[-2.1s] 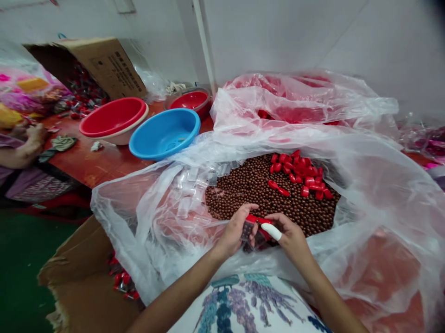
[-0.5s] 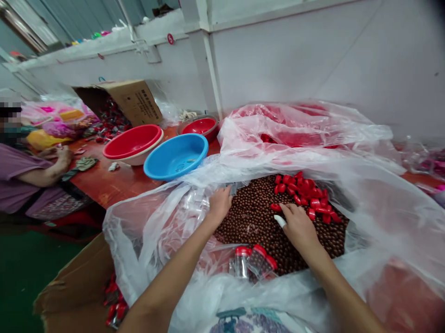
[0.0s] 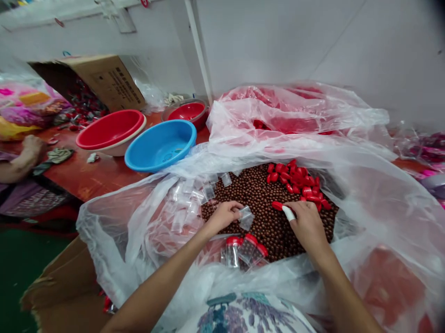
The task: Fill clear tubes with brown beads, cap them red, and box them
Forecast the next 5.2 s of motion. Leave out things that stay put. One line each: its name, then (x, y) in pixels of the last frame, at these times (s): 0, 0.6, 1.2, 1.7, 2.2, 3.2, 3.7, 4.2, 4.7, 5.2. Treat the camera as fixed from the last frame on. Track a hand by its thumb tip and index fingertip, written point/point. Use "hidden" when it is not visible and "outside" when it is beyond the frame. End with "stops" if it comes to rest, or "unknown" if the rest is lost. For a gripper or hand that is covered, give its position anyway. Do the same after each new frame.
clear plastic tube: (245, 217) (262, 208) (255, 211) (254, 224) (254, 229) (257, 235) (254, 247) (246, 254) (247, 269) (239, 268)
red flip cap: (278, 205) (293, 214) (278, 212) (260, 218) (259, 225) (263, 229) (254, 237) (247, 241) (249, 250) (238, 254)
left hand: (243, 214)/(244, 210) (265, 211)/(265, 206) (254, 215)/(254, 205) (254, 230)/(254, 216) (253, 235)/(255, 221) (256, 242)/(256, 228) unknown
right hand: (290, 211)/(284, 205) (298, 224)/(296, 210) (281, 221)/(277, 207) (269, 228)/(261, 209) (277, 235)/(262, 216) (259, 243)/(262, 214) (253, 250)/(251, 227) (252, 265)/(251, 237) (246, 286)/(248, 249) (309, 214)/(300, 195)

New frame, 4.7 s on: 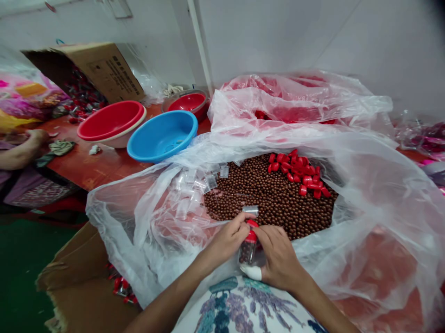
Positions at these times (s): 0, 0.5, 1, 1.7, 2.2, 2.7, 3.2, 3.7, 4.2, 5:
red flip cap: (251, 232) (240, 236) stops
clear plastic tube: (250, 212) (253, 210) (254, 208) (265, 201) (263, 207) (263, 212) (263, 214) (264, 216) (255, 226) (260, 225)
red flip cap: hidden (301, 182) (301, 182) (303, 191) (283, 191) (278, 193) (264, 198) (260, 199) (254, 210) hidden
left hand: (250, 224)/(257, 216) (249, 211)/(253, 204) (252, 207)/(256, 204) (265, 202)/(264, 190) (261, 210)/(263, 199) (263, 221)/(264, 205) (264, 222)/(265, 206) (262, 215)/(263, 206) (245, 194)/(267, 218) (254, 208)/(260, 218)
right hand: (248, 264)/(250, 231) (308, 200)/(300, 183) (304, 203)/(296, 184) (303, 207)/(301, 195) (283, 207)/(281, 195) (280, 206)/(278, 194) (275, 211)/(268, 198) (259, 227)/(264, 198) (255, 235)/(256, 208) (258, 231)/(258, 207)

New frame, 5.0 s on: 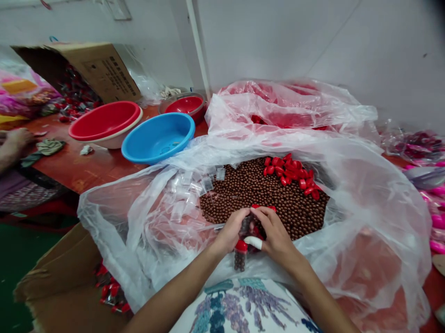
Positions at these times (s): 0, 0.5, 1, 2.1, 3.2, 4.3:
clear plastic tube: (245, 225) (239, 218) (244, 223) (244, 233) (245, 241) hidden
red flip cap: (264, 208) (261, 207) (261, 203) (248, 215) (247, 227) hidden
left hand: (251, 210)/(256, 220) (240, 201)/(248, 208) (233, 201)/(255, 223) (243, 203)/(254, 227) (248, 217)/(259, 218) (241, 274)/(234, 233)
right hand: (254, 233)/(255, 209) (278, 213)/(266, 207) (264, 212)/(260, 201) (252, 239)/(244, 219) (248, 246)/(243, 224) (260, 254)/(256, 239)

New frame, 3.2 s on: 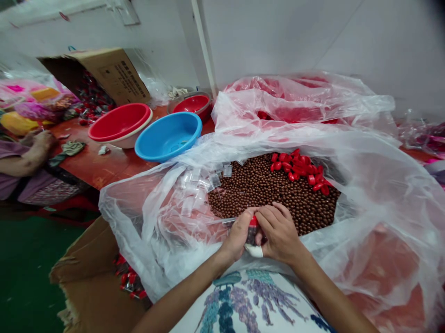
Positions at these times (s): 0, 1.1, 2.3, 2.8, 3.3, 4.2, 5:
bunch of red-capped bead tubes: hidden (253, 240) (186, 242) (88, 306) hidden hidden hidden
left hand: (254, 211)/(265, 212) (248, 265)/(241, 227) (184, 245)/(187, 222) (91, 297)/(93, 293) (151, 230)/(156, 216) (238, 211)/(243, 195) (244, 207)/(249, 203)
right hand: (255, 239)/(250, 218) (267, 247)/(263, 233) (202, 241)/(203, 220) (97, 331)/(82, 291) (230, 280)/(204, 267) (252, 217)/(244, 204) (310, 190)/(300, 177)

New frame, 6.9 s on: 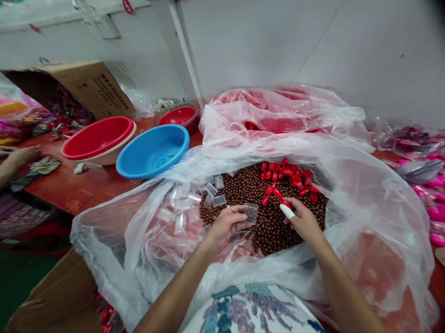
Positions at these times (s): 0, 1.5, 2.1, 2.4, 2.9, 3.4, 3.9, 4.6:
clear plastic tube: (250, 214) (244, 223) (250, 227) (252, 230) (254, 228) (251, 234) (255, 235) (247, 244)
red flip cap: hidden (257, 217) (264, 220) (269, 220) (269, 213) (255, 221) (251, 216) (247, 230)
left hand: (248, 218)/(251, 208) (245, 229)/(247, 218) (249, 237)/(251, 223) (250, 237)/(253, 225) (252, 237)/(255, 222) (257, 240)/(259, 229) (253, 232)/(254, 226) (247, 223)/(255, 215)

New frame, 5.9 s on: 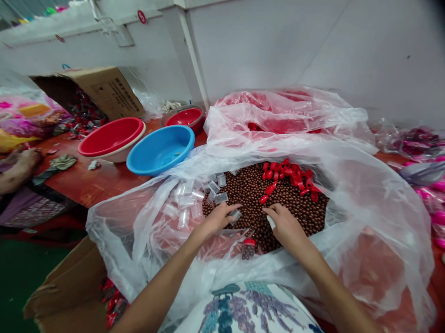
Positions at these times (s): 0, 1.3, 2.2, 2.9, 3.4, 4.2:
clear plastic tube: (234, 216) (248, 215) (256, 222) (256, 222) (256, 229) (253, 229)
red flip cap: hidden (282, 216) (271, 215) (264, 214) (262, 219) (258, 219)
left hand: (235, 217)/(239, 208) (249, 216)/(247, 213) (257, 231)/(260, 217) (260, 230)/(261, 216) (255, 216)/(261, 224) (252, 217)/(260, 216)
right hand: (277, 221)/(261, 210) (289, 223)/(282, 212) (270, 223)/(267, 208) (259, 235)/(263, 209) (257, 236)/(261, 213) (265, 231)/(259, 216)

